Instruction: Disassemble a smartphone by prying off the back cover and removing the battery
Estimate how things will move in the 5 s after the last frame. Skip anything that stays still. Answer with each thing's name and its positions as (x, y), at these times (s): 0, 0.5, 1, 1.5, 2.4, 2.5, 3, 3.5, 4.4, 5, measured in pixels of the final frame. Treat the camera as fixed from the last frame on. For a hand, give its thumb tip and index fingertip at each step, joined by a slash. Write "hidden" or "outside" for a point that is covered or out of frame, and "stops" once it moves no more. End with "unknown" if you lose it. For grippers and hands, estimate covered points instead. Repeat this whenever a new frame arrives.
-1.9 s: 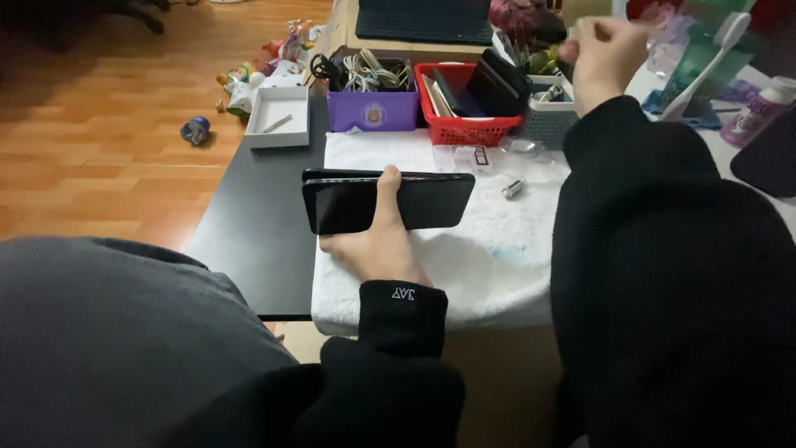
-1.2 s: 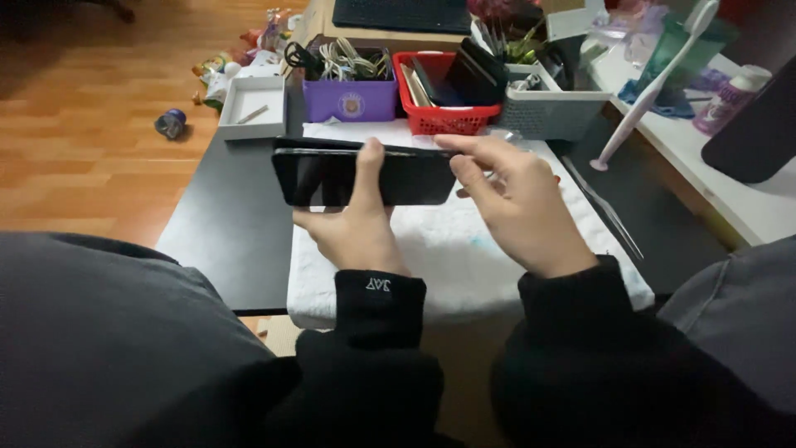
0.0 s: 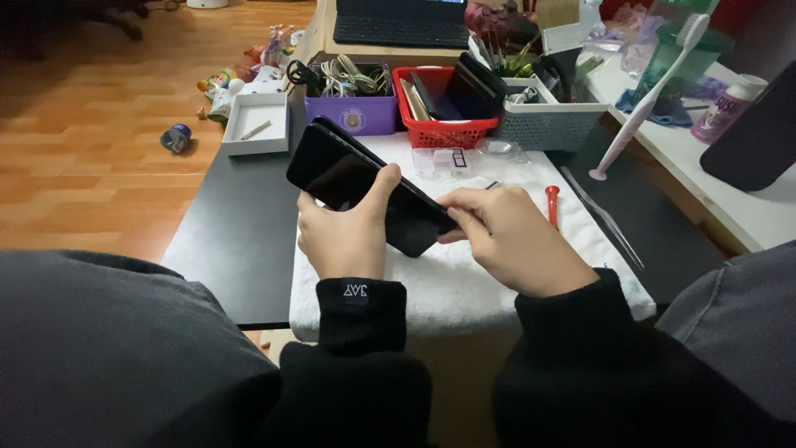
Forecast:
black smartphone body: (369, 189) (377, 181) (385, 181) (370, 173) (370, 183) (372, 182) (367, 175) (370, 168) (368, 181) (362, 173)
black phone back cover: (381, 164) (394, 157) (407, 154) (396, 148) (367, 155) (369, 155) (365, 154) (371, 149) (366, 156) (362, 151)
left hand: (395, 170)/(331, 183) (416, 163)/(323, 169) (429, 164)/(327, 158) (417, 165)/(308, 164) (380, 155)/(341, 161) (379, 156)/(345, 160) (377, 154)/(342, 154) (394, 156)/(326, 150) (374, 156)/(333, 160) (370, 152)/(327, 156)
right hand: (450, 211)/(428, 220) (449, 208)/(429, 223) (451, 208)/(439, 232) (449, 204)/(442, 205) (442, 186)/(450, 178) (446, 182)/(455, 169) (451, 171)/(453, 166) (454, 181)/(457, 180) (463, 179)/(449, 171) (456, 177)/(449, 166)

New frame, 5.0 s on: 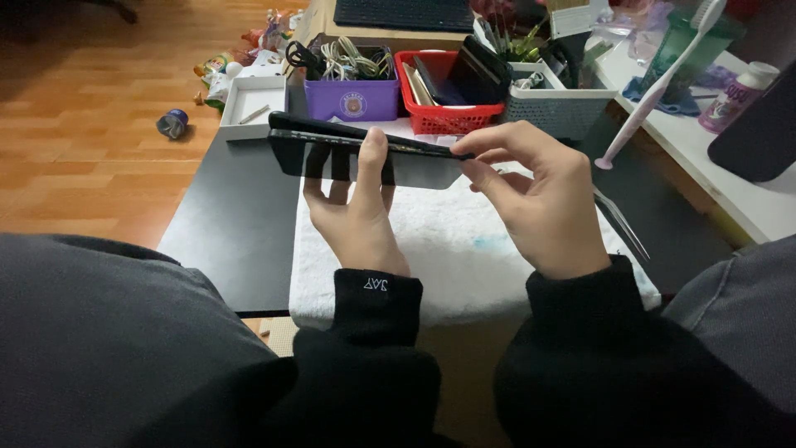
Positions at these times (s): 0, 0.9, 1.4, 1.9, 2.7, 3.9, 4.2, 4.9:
black smartphone body: (366, 158) (365, 156) (365, 152) (372, 162) (375, 169) (391, 160) (385, 162) (384, 162)
black phone back cover: (366, 136) (368, 134) (380, 133) (392, 141) (390, 144) (412, 137) (404, 139) (404, 138)
left hand: (374, 135)/(328, 140) (387, 139)/(319, 142) (403, 142)/(314, 142) (411, 153)/(325, 152) (408, 146)/(320, 163) (449, 172)/(331, 154) (443, 166)/(331, 157) (446, 161)/(328, 161)
right hand: (462, 163)/(456, 152) (456, 168)/(458, 158) (462, 184)/(446, 177) (462, 198)/(449, 204) (456, 188)/(432, 193) (469, 204)/(445, 208) (462, 197)/(444, 204) (468, 192)/(447, 197)

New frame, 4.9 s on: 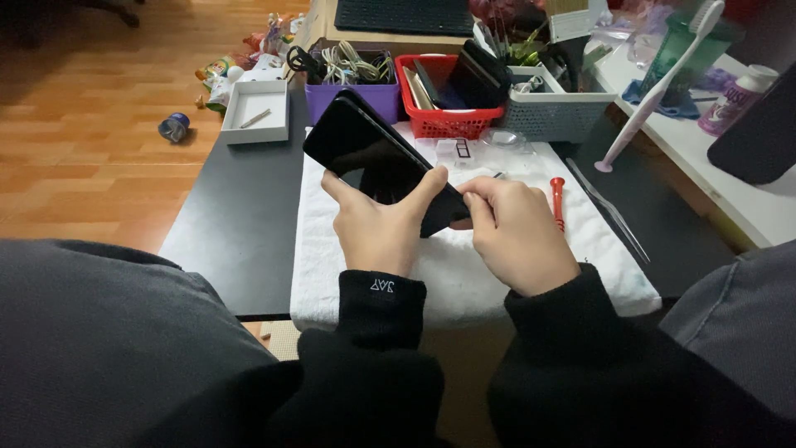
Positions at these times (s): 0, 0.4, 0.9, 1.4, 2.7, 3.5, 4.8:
black smartphone body: (383, 165) (382, 165) (379, 169) (390, 162) (386, 146) (391, 173) (420, 203)
black phone back cover: (403, 142) (401, 142) (377, 136) (384, 130) (386, 131) (401, 157) (445, 189)
left hand: (446, 165)/(327, 164) (443, 165)/(332, 164) (379, 122)/(398, 161) (369, 129)/(392, 138) (451, 159)/(381, 137) (336, 142)/(316, 108) (412, 155)/(433, 168)
right hand: (467, 195)/(447, 200) (467, 195)/(444, 199) (460, 183)/(434, 167) (466, 181)/(449, 155) (453, 168)/(430, 179) (455, 194)/(436, 160) (470, 179)/(458, 149)

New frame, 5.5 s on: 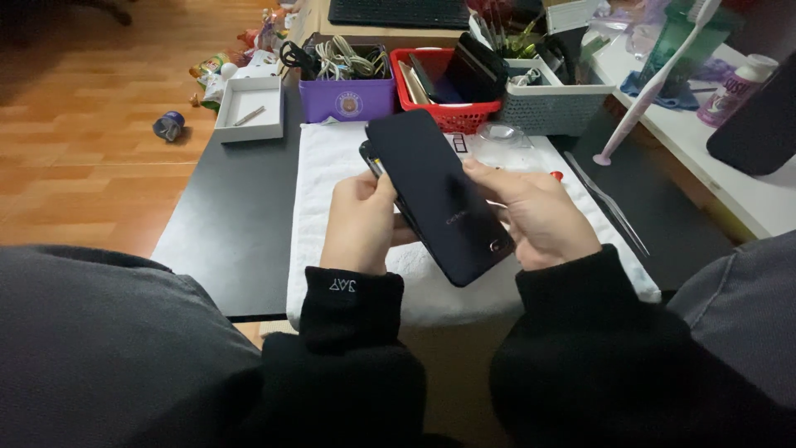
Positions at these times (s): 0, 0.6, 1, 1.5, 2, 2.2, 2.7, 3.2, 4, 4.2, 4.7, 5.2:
black smartphone body: (417, 205) (422, 216) (409, 218) (388, 198) (291, 172) (177, 180) (151, 180) (169, 180) (457, 176) (452, 186) (445, 203) (446, 212)
black phone back cover: (439, 197) (439, 206) (433, 202) (445, 200) (499, 98) (413, 107) (357, 137) (350, 134) stops
white and yellow phone battery: (377, 167) (391, 175) (379, 181) (392, 195) (281, 169) (176, 176) (148, 174) (167, 173) (468, 174) (469, 184) (445, 203) (443, 213)
red precision screwdriver: (556, 177) (556, 177) (556, 177) (556, 177) (556, 177) (556, 177) (556, 177) (556, 177) (553, 194) (553, 197) (552, 206) (565, 168)
left hand: (401, 167)/(421, 174) (406, 177)/(427, 184) (388, 187)/(400, 195) (365, 188)/(373, 200) (253, 179)/(262, 186) (162, 201)/(151, 200) (161, 191)/(155, 196) (187, 167)/(180, 177) (462, 196)/(440, 197) (448, 186)/(430, 191) (416, 189)/(414, 195) (411, 206)/(385, 207)
right hand: (461, 156)/(456, 176) (468, 154)/(471, 210) (477, 139)/(474, 202) (462, 150)/(460, 185) (523, 114)/(549, 81) (425, 118)/(441, 114) (339, 149)/(331, 147) (322, 157)/(329, 162) (498, 140)/(503, 154) (519, 134)/(505, 154) (531, 202)/(560, 212) (562, 163)/(550, 177)

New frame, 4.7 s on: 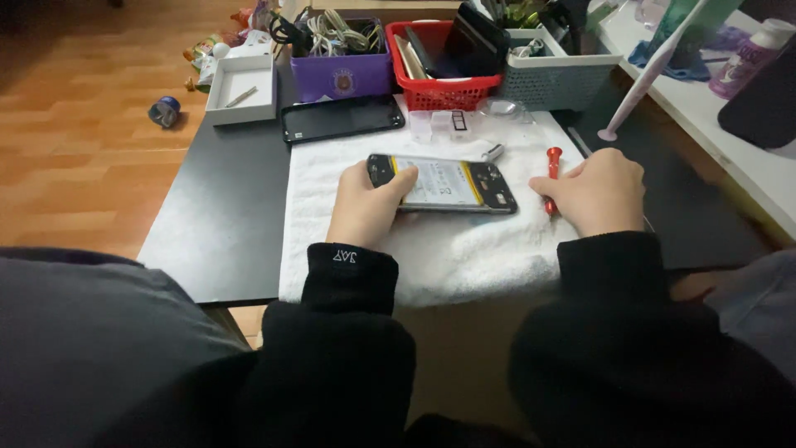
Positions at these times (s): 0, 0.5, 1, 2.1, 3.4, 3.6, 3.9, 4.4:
white and yellow phone battery: (435, 182) (435, 192) (458, 192) (458, 192) (458, 192) (450, 191) (443, 185) (442, 187)
red precision screwdriver: (552, 184) (565, 144) (513, 137) (522, 158) (533, 173) (558, 147) (548, 122) (544, 153)
small metal cylinder: (493, 153) (493, 153) (491, 153) (472, 147) stops
left hand: (412, 170)/(410, 177) (408, 188)/(381, 190) (453, 210)/(403, 166) (464, 131)/(438, 59) (466, 219)/(423, 155) (463, 220)/(429, 154) (453, 212)/(428, 160) (456, 218)/(430, 173)
right hand: (531, 182)/(561, 191) (563, 140)/(551, 154) (499, 161)/(501, 138) (502, 94)/(491, 58) (538, 190)/(544, 193) (551, 142)/(553, 150) (552, 114)/(595, 78) (546, 149)/(585, 133)

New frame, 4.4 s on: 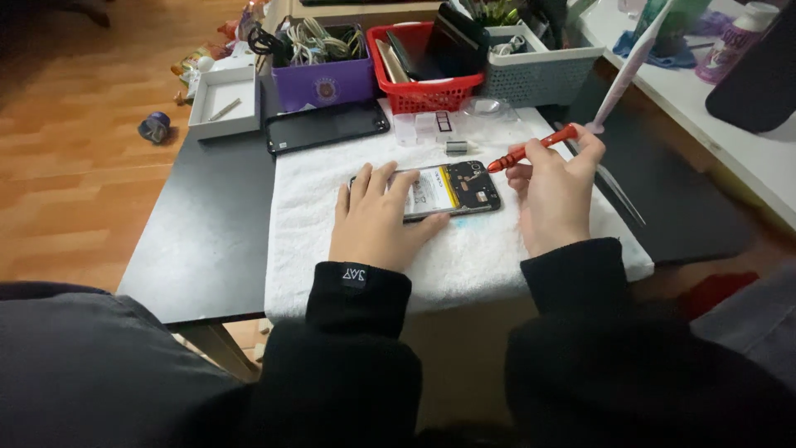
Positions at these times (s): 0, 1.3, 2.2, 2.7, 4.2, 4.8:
white and yellow phone battery: (423, 190) (426, 190) (426, 190) (426, 190) (425, 173) (422, 159)
red precision screwdriver: (530, 149) (475, 135) (518, 156) (521, 157) (517, 142) (504, 137)
left hand: (444, 220)/(416, 175) (446, 213)/(411, 182) (438, 216)/(413, 185) (438, 215)/(414, 183) (428, 203)/(408, 172) (417, 192)/(396, 158)
right hand: (531, 145)/(570, 127) (467, 141)/(491, 98) (516, 154)/(563, 127) (517, 152)/(568, 129) (514, 132)/(569, 118) (509, 125)/(557, 111)

